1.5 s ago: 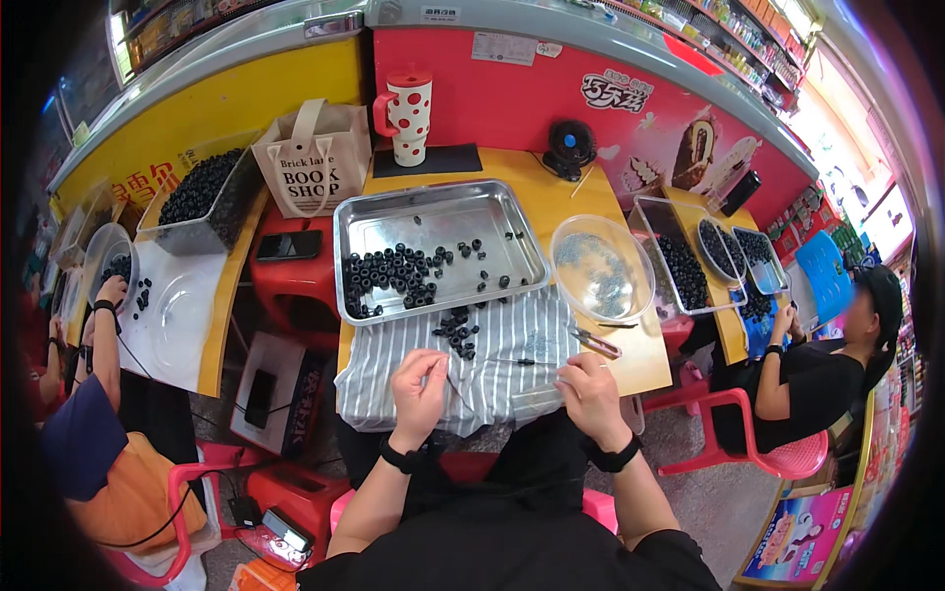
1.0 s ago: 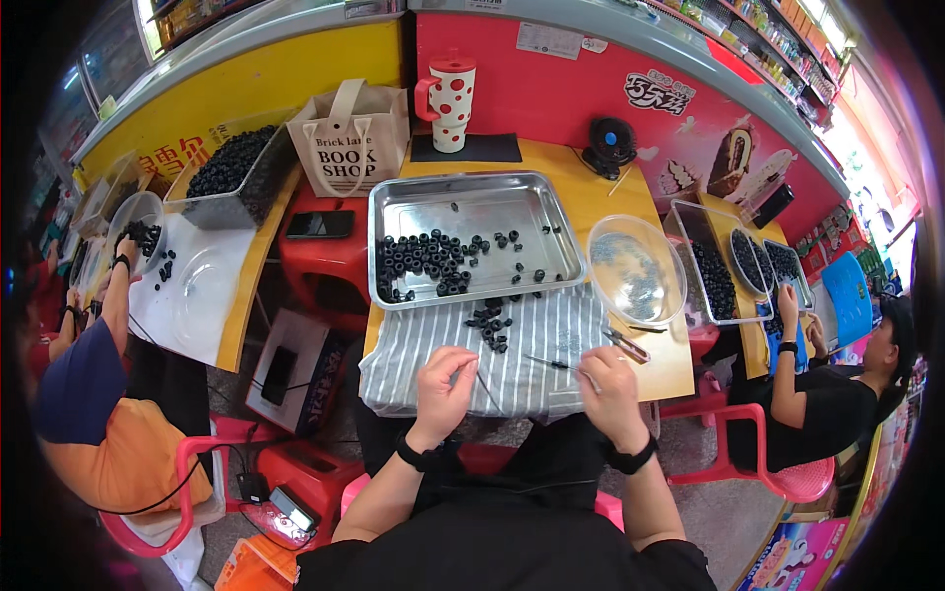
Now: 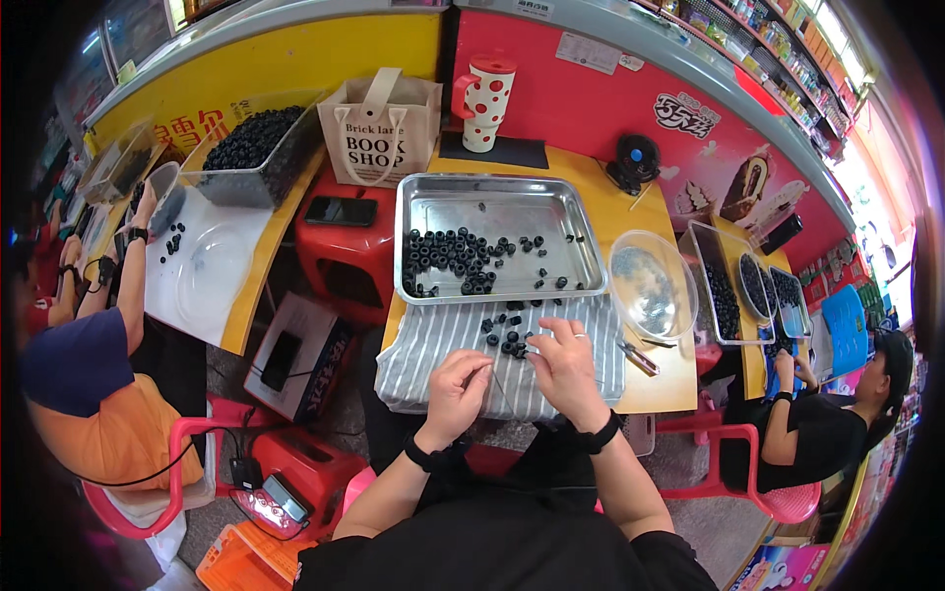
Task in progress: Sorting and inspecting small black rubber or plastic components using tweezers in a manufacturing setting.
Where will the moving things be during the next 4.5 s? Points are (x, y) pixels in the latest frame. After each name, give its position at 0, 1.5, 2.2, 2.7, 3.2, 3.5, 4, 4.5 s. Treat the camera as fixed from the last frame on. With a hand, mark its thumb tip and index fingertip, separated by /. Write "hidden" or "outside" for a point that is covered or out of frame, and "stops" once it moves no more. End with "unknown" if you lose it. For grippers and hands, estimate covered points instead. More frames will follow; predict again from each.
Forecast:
small black cylindrical component: (530, 349) (505, 364) (527, 362) (523, 383) (515, 390) (511, 399) (395, 306) (348, 313)
left hand: (486, 371)/(490, 363) (489, 365)/(496, 351) (517, 366)/(526, 354) (513, 390)/(524, 378) (505, 397)/(516, 384) (501, 401)/(513, 390) (378, 312)/(395, 295) (335, 314)/(352, 300)
right hand: (532, 359)/(530, 345) (518, 381)/(524, 367) (601, 358)/(608, 357) (535, 386)/(537, 381) (524, 396)/(526, 391) (518, 400)/(522, 396) (527, 366)/(531, 356) (520, 368)/(520, 354)

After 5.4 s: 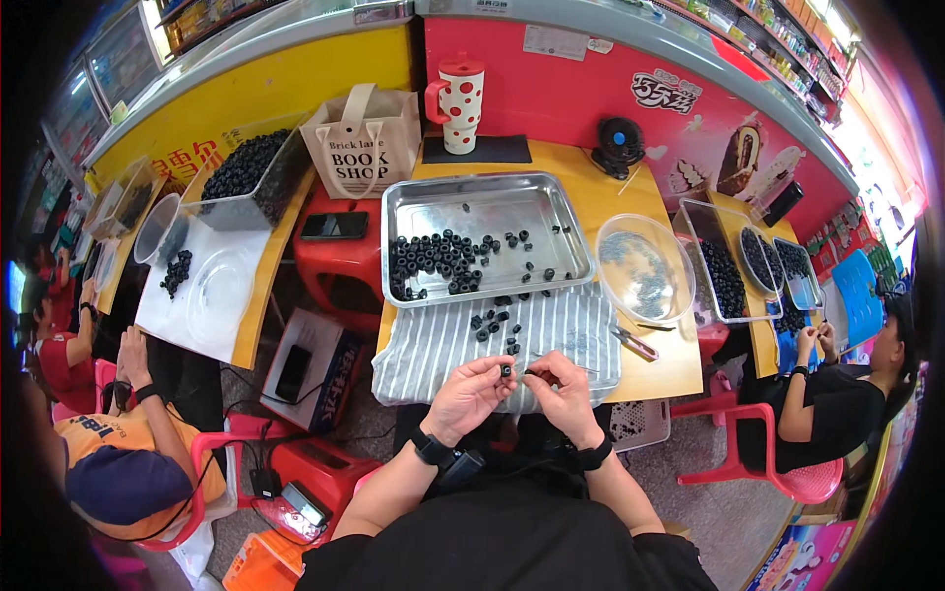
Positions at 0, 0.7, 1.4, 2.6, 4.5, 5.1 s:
thin metal pick tool with black grip: (568, 363) (568, 363) (568, 363) (568, 363) (550, 364) (521, 384)
left hand: (493, 369)/(509, 358) (502, 373)/(515, 362) (510, 383)/(520, 368) (509, 384)/(520, 373) (497, 364)/(518, 366) (498, 367)/(517, 366)
right hand: (528, 378)/(532, 373) (532, 375)/(531, 371) (530, 384)/(529, 381) (521, 386)/(526, 385) (559, 368)/(560, 364) (535, 399)/(529, 391)

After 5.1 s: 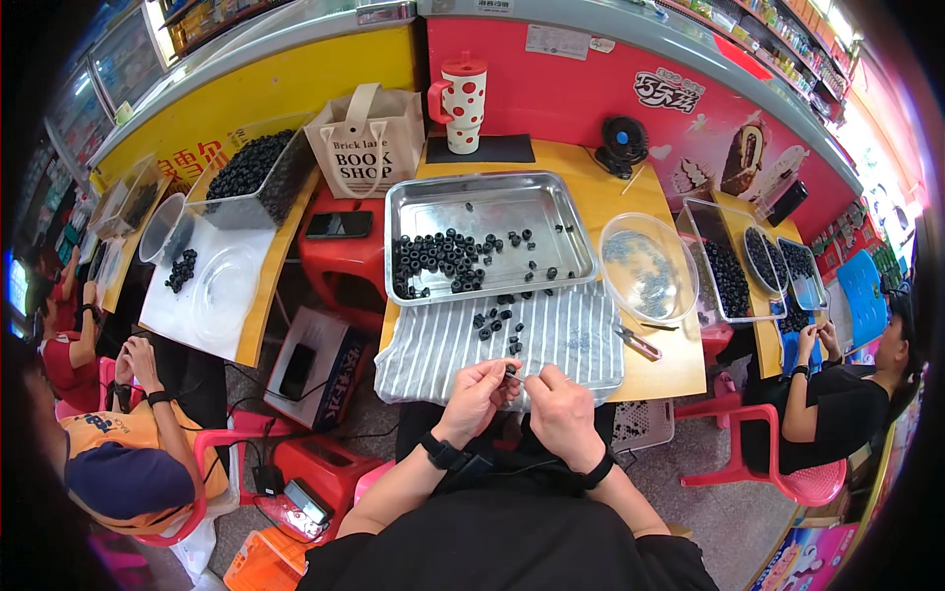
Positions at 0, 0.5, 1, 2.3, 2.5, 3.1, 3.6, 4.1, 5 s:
small black cylindrical component: (511, 369) (515, 371) (512, 373) (526, 381) hidden hidden hidden hidden hidden
thin metal pick tool with black grip: (523, 383) hidden hidden (575, 360) stops
left hand: (499, 366)/(519, 364) (507, 375)/(520, 361) (512, 383)/(518, 363) (527, 388)/(533, 371) (525, 387)/(538, 367) (528, 377)/(536, 339) (524, 375)/(534, 353) (577, 411)/(577, 402) (499, 357)/(512, 338)
right hand: (537, 397)/(531, 389) (539, 402)/(524, 376) (536, 406)/(525, 376) (534, 379)/(533, 363) (530, 381)/(531, 361) (536, 372)/(531, 366) (534, 378)/(530, 376) (522, 398)/(513, 381) (682, 320)/(690, 301)

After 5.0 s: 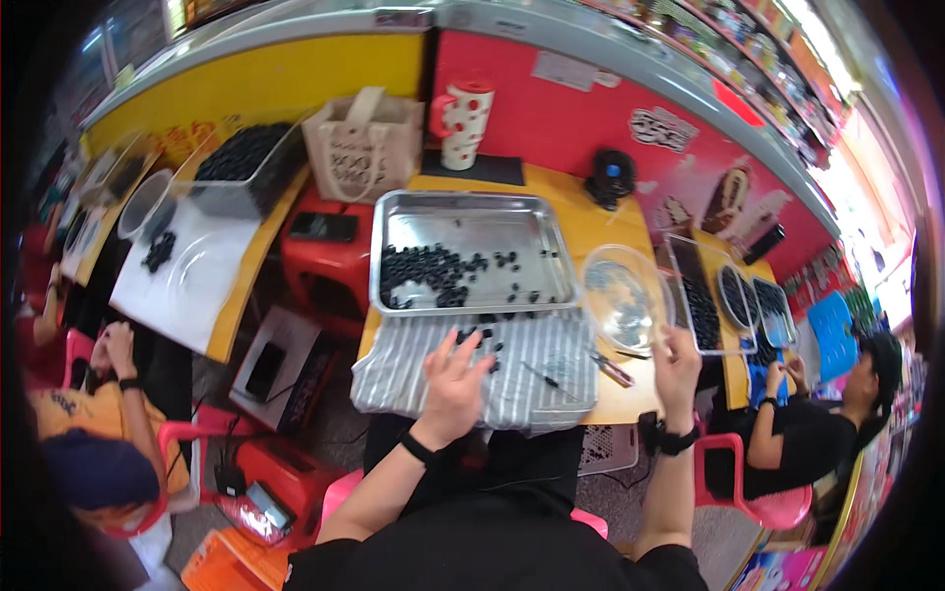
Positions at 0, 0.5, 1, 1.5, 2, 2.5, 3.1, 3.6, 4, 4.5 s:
small black cylindrical component: hidden hidden hidden hidden (481, 365) (484, 385) (489, 399) stops
left hand: (473, 375)/(488, 357) (503, 391)/(503, 349) (446, 366)/(435, 331) (448, 364)/(446, 340) (452, 364)/(454, 347) (476, 385)/(487, 372) (481, 399)/(485, 392) (475, 394)/(484, 381) stops
right hand: (654, 348)/(662, 330) (464, 409)/(459, 363) (484, 395)/(474, 367) (494, 392)/(483, 365) (489, 374)/(489, 359) (488, 398)/(492, 376) (568, 358)/(561, 353) (571, 365)/(575, 364) (524, 393)/(528, 394) (492, 405)/(490, 397)

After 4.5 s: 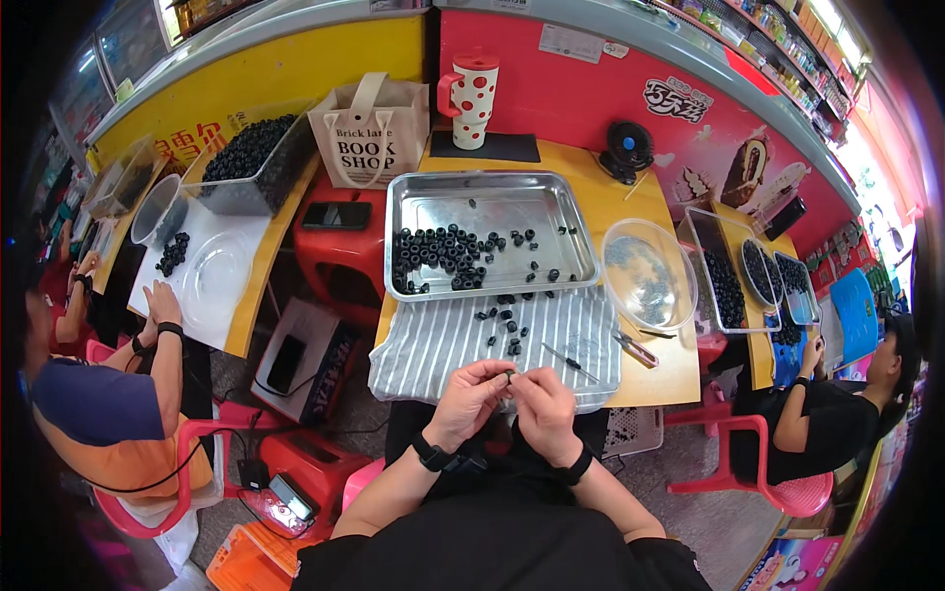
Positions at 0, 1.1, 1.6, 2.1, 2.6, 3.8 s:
right hand: (516, 388)/(514, 380) (527, 383)/(532, 380) (523, 391)/(525, 384) (520, 394)/(525, 387) stops

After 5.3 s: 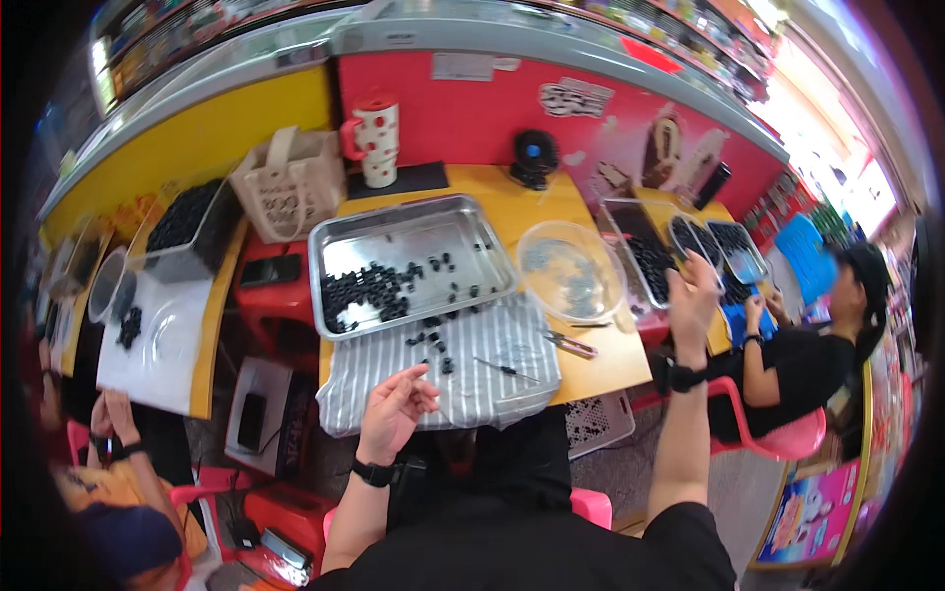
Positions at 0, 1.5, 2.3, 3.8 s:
small black cylindrical component: hidden (441, 355) (421, 386) (437, 400)
left hand: (406, 381)/(426, 370) (417, 378)/(428, 368) (409, 381)/(420, 376) (431, 405)/(442, 392)
right hand: (665, 280)/(677, 262) (443, 362)/(438, 355) (531, 358)/(530, 354) (449, 393)/(452, 390)

